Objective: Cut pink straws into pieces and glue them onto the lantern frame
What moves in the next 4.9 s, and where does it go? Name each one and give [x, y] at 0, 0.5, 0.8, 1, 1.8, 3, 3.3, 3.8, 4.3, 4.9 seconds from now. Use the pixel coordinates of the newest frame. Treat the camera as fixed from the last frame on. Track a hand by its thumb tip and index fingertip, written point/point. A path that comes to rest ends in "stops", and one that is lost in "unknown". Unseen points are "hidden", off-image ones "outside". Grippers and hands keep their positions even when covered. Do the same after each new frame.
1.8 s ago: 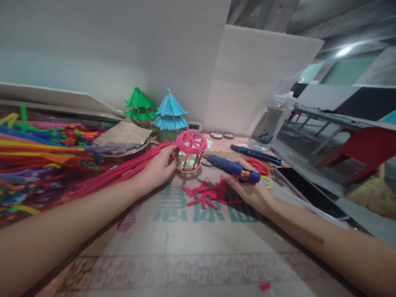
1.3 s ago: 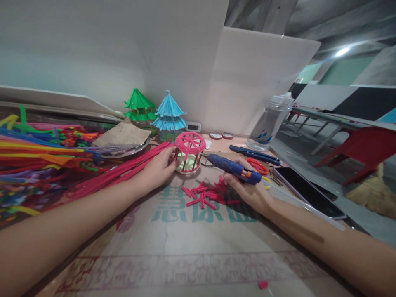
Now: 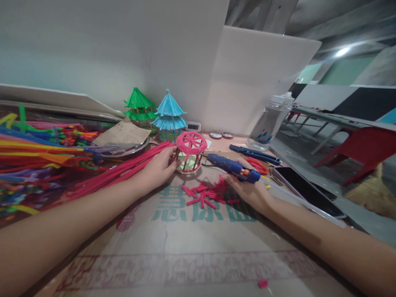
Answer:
blue hot glue gun: [232, 168] [233, 168] [232, 168] [237, 157] [212, 136] stops
short pink straw piece: hidden hidden hidden hidden hidden [222, 162] [214, 158] [213, 160] hidden hidden
right hand: [219, 174]/[224, 167] [220, 172]/[223, 163] [221, 172]/[226, 170] [229, 161]/[229, 169] [211, 143]/[214, 141] [223, 167]/[222, 168] [217, 159]/[219, 164] [212, 161]/[214, 170] [208, 164]/[210, 171] [205, 167]/[209, 173]

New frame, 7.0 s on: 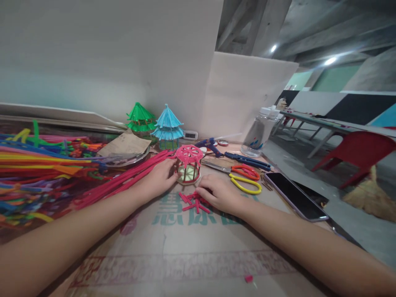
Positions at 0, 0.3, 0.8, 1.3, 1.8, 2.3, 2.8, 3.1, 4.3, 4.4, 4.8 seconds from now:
right hand: [196, 189]/[198, 196] [196, 191]/[200, 198] [195, 191]/[198, 197] [211, 169]/[208, 180] [204, 177]/[206, 187] [204, 178]/[208, 189] [206, 175]/[208, 187] [209, 170]/[206, 182] [202, 180]/[206, 186] [201, 180]/[206, 186] [203, 176]/[205, 187]

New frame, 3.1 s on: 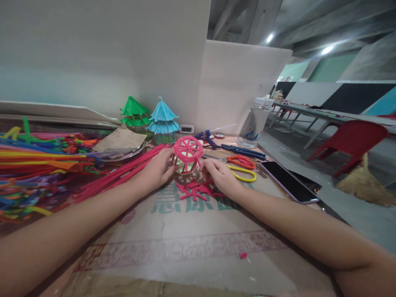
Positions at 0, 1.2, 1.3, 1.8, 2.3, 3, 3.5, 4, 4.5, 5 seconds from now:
right hand: [204, 160]/[202, 172] [197, 169]/[202, 176] [197, 169]/[202, 175] [198, 166]/[201, 177] [200, 165]/[200, 175] [199, 165]/[202, 175] [195, 177]/[194, 182] [196, 175]/[194, 179] [193, 185]/[191, 186] [196, 177]/[189, 177]

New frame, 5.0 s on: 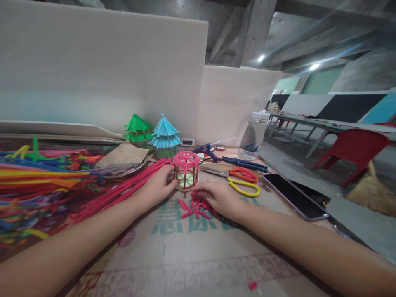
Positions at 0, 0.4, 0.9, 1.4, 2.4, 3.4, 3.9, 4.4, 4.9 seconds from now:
blue hot glue gun: [207, 150] [207, 150] [207, 150] [207, 150] [207, 150] [206, 147] [232, 163] [229, 173] [224, 180]
right hand: [198, 193]/[191, 192] [195, 192]/[196, 195] [198, 194]/[198, 195] [198, 192]/[197, 194] [220, 161]/[217, 157] [204, 152]/[205, 153] [220, 168]/[218, 170] [219, 179]/[213, 177] [214, 187]/[214, 188]

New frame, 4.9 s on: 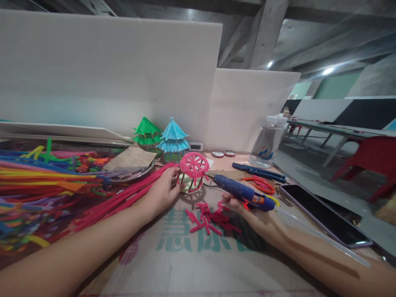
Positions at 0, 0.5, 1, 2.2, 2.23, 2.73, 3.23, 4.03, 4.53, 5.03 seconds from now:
blue hot glue gun: [241, 192] [240, 193] [240, 192] [239, 192] [239, 193] stops

